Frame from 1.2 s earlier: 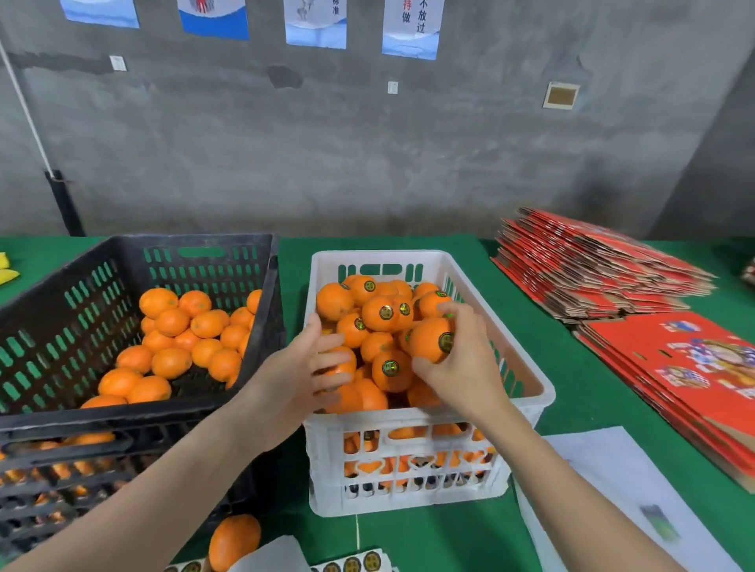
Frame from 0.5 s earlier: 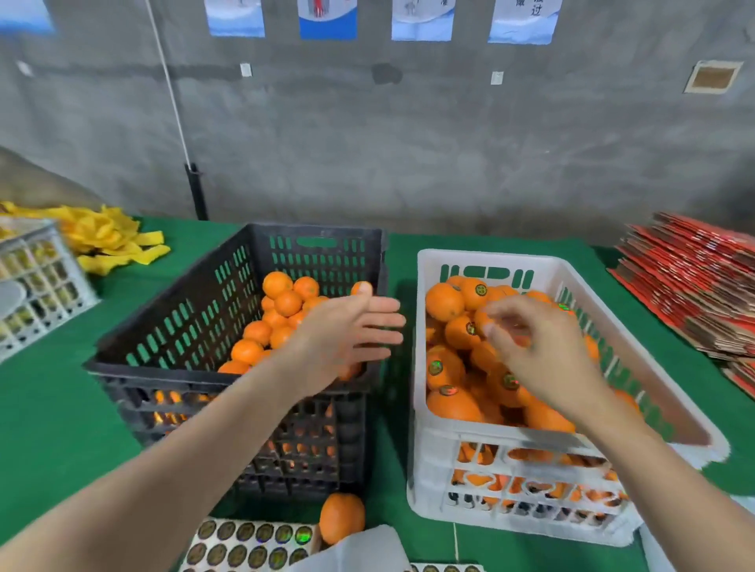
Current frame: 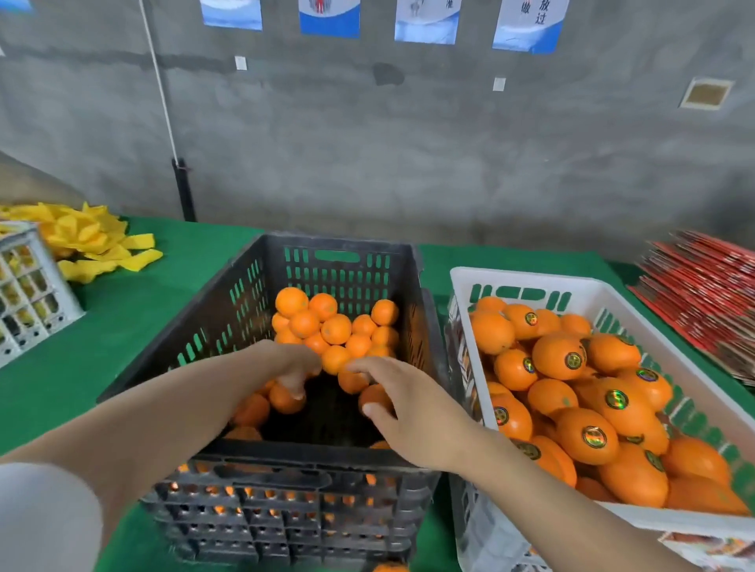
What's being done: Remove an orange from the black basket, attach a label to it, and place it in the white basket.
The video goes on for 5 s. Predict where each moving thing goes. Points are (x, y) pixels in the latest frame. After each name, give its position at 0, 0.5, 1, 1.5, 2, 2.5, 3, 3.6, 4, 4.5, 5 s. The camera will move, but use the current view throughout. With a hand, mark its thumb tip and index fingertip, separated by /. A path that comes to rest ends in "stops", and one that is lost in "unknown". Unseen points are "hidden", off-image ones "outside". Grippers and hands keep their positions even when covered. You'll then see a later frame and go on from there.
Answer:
orange: (287, 396) (290, 398) (370, 322) outside outside outside outside outside outside outside outside
left hand: (299, 393)/(309, 374) (282, 401)/(323, 382) (380, 337)/(369, 287) outside outside outside outside/(455, 571) outside outside/(495, 571) outside/(512, 546) outside/(566, 533)
right hand: (360, 397)/(341, 357) (362, 399)/(350, 371) (402, 396)/(388, 391) outside outside outside outside outside outside outside outside/(614, 552)

